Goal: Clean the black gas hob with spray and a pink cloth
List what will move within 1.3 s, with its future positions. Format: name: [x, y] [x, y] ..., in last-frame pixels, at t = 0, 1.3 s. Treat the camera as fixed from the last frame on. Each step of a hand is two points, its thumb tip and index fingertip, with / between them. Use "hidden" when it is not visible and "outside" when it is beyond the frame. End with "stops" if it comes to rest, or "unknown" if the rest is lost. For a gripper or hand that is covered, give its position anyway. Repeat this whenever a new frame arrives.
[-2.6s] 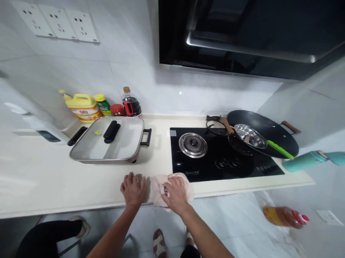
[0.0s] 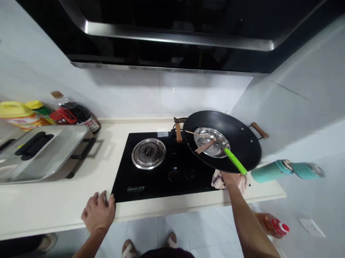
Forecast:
pink cloth: [227, 180] [143, 199]
right hand: [222, 167]/[222, 168] [132, 195]/[138, 183]

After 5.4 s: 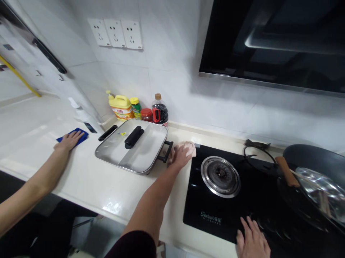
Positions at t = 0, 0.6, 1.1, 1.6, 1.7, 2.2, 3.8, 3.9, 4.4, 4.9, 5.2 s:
pink cloth: [183, 151] [170, 211] [173, 169] [169, 185] [165, 203] [184, 146] [168, 217] [169, 220] [179, 253] outside outside
left hand: [190, 157]/[188, 151] [178, 230]/[181, 214] [180, 177]/[178, 165] [173, 193]/[174, 179] [171, 210]/[173, 193] [192, 148]/[190, 143] [158, 202]/[157, 199] [157, 210]/[155, 206] [157, 249]/[157, 241] outside outside

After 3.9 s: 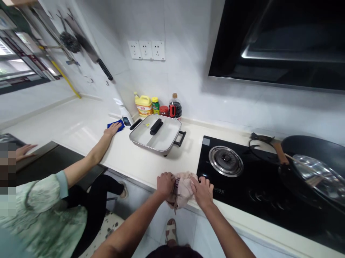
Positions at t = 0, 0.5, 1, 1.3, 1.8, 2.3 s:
pink cloth: [182, 188] [190, 207] [200, 225] [206, 236] [173, 204] [179, 188]
left hand: [173, 180]/[172, 178] [175, 201]/[174, 197] [176, 217]/[175, 216] [175, 217]/[173, 217] [154, 178]/[150, 181] [185, 167]/[186, 167]
right hand: [192, 185]/[191, 180] [203, 205]/[202, 193] [227, 235]/[225, 229] [231, 245]/[226, 244] [197, 192]/[196, 199] [212, 192]/[211, 186]

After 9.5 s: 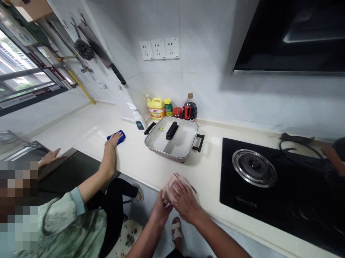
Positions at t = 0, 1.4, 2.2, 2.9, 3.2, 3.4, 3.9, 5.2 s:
pink cloth: [178, 188] [211, 143] [210, 164] [224, 158] [232, 193] [269, 206] [231, 186] [248, 146]
right hand: [172, 200]/[169, 187] [202, 142]/[203, 136] [212, 161]/[207, 156] [216, 159]/[217, 152] [230, 198]/[225, 186] [255, 198]/[259, 194] [221, 179]/[223, 176] [241, 143]/[242, 138]

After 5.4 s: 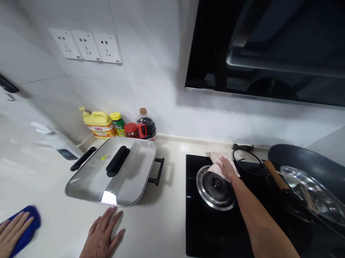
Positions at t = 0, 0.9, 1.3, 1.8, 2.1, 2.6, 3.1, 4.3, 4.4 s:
pink cloth: [221, 166] [239, 205] [207, 223] [205, 250] [237, 249] [158, 252] outside outside outside
left hand: [121, 231]/[122, 212] [122, 226]/[123, 209] [122, 227]/[123, 210] [122, 228]/[123, 211] [123, 228]/[123, 212] [123, 227]/[123, 211] [128, 234]/[129, 217] [130, 235]/[131, 227] [131, 236]/[131, 227]
right hand: [218, 163]/[217, 159] [236, 204]/[236, 196] [203, 220]/[202, 212] outside/[201, 252] [222, 241]/[226, 228] outside/[139, 244] outside outside outside

